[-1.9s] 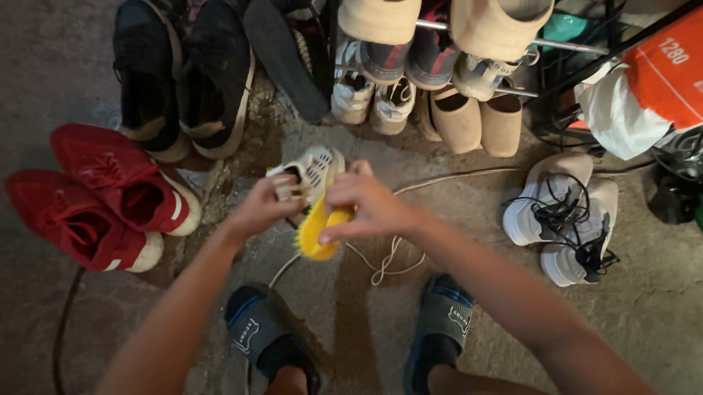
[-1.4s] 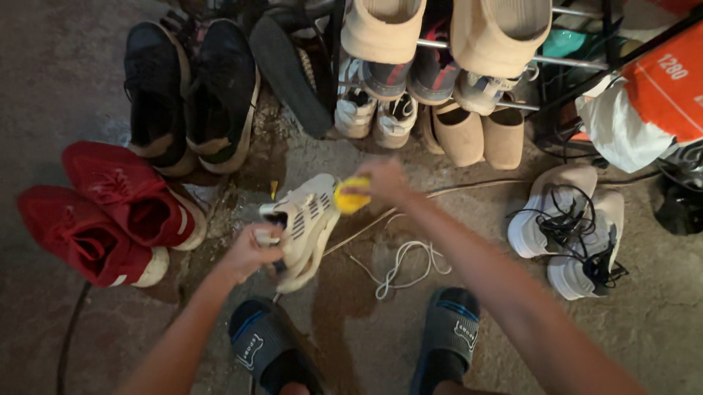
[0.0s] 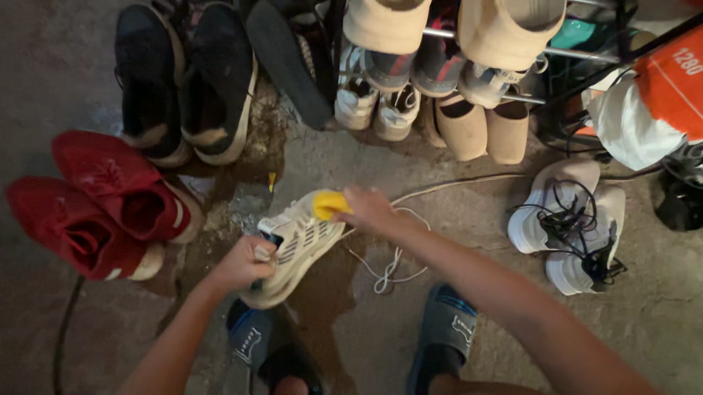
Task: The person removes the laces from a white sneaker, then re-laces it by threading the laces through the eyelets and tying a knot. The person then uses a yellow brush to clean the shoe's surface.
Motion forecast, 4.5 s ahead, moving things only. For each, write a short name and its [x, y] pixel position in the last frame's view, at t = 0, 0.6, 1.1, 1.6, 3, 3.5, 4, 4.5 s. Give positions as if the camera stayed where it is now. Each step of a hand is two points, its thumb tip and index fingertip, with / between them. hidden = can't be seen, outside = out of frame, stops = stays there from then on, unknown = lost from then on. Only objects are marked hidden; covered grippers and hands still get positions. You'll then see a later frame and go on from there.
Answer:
white sneaker with dark side stripes: [292, 247] [294, 242] [299, 249] [279, 243] [246, 182] [266, 162] [286, 153] [289, 142]
yellow scrub brush: [331, 205] [357, 174] [359, 165] [335, 184] [279, 184] [314, 173] [315, 170] [308, 166]
left hand: [272, 272]/[269, 269] [268, 293]/[276, 285] [278, 282]/[273, 277] [250, 267]/[242, 265] [231, 196]/[254, 183] [246, 170]/[269, 162] [263, 170]/[278, 161] [253, 162]/[283, 160]
right hand: [342, 203]/[354, 191] [346, 196]/[358, 187] [352, 162]/[371, 158] [340, 205]/[333, 176] [294, 207]/[291, 185] [323, 197]/[326, 175] [327, 199]/[334, 177] [321, 189]/[329, 171]

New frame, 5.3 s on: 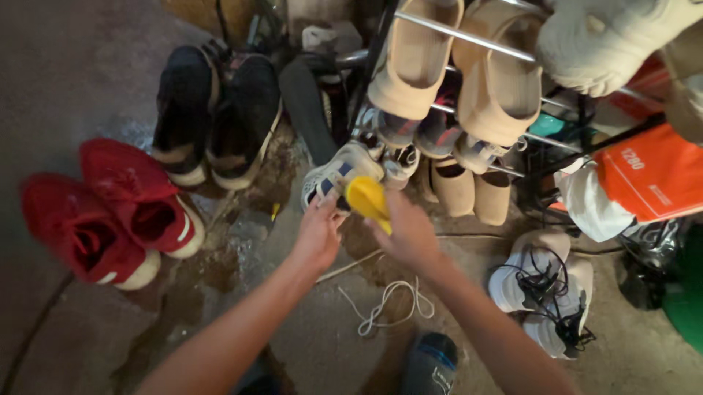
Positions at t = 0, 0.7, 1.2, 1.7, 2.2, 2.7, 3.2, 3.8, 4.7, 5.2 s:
white sneaker with dark side stripes: [339, 179] [348, 239] [301, 247] [296, 252] [300, 250] [297, 271] [308, 289] [302, 276] [352, 227] [350, 228]
yellow scrub brush: [369, 202] [434, 208] [362, 226] [348, 220] [353, 197] [354, 198] [326, 222] [348, 198] [453, 265] [454, 265]
left hand: [331, 202]/[335, 193] [338, 220]/[342, 227] [278, 233]/[289, 233] [266, 244]/[266, 256] [281, 287]/[272, 286] [290, 313]/[291, 306] [317, 324]/[313, 312] [310, 321]/[307, 316] [332, 260]/[335, 250] [337, 289]/[339, 282]
right hand: [369, 226]/[386, 201] [428, 205]/[441, 196] [363, 230]/[356, 214] [349, 237]/[346, 227] [351, 199]/[360, 191] [349, 217]/[367, 210] [320, 241]/[319, 220] [338, 210]/[353, 204] [436, 260]/[439, 249] [388, 264]/[383, 250]

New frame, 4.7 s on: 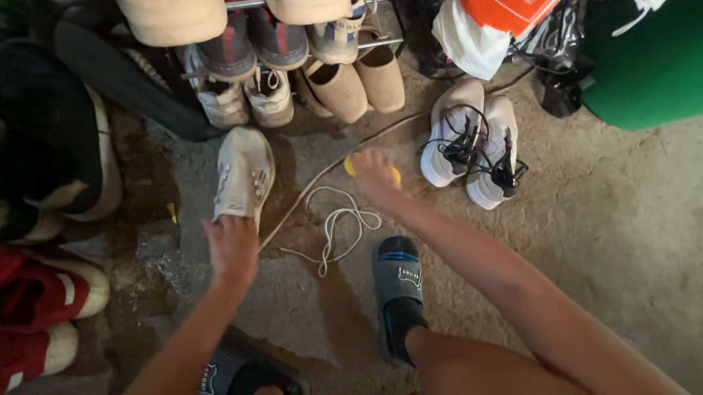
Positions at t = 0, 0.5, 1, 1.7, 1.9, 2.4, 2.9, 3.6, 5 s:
white shoelace: [335, 229] [322, 235] [323, 224] [309, 192] [299, 145] hidden [512, 248] outside [345, 197]
left hand: [249, 229]/[246, 217] [279, 249]/[279, 241] [288, 222]/[286, 219] [226, 159]/[234, 159] [223, 108]/[222, 107] outside outside outside/[300, 2] outside
right hand: [357, 172]/[356, 159] [315, 199]/[304, 188] [319, 191]/[311, 182] [306, 157]/[308, 154] [289, 109]/[280, 106] outside outside outside outside

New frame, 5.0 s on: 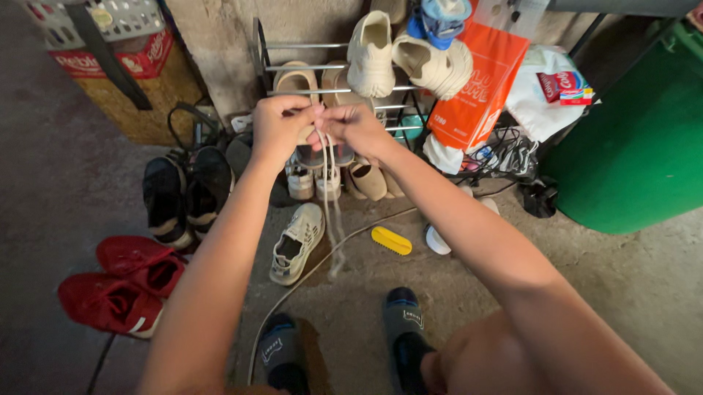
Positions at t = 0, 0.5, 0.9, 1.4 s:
white shoelace: [332, 197] [307, 162] [331, 212] [327, 218]
left hand: [318, 109]/[317, 106] [282, 115]/[284, 121] [294, 196]/[294, 193] [302, 223]/[291, 202]
right hand: [321, 122]/[312, 126] [323, 118]/[321, 124] [313, 194]/[314, 192] [306, 196]/[308, 198]

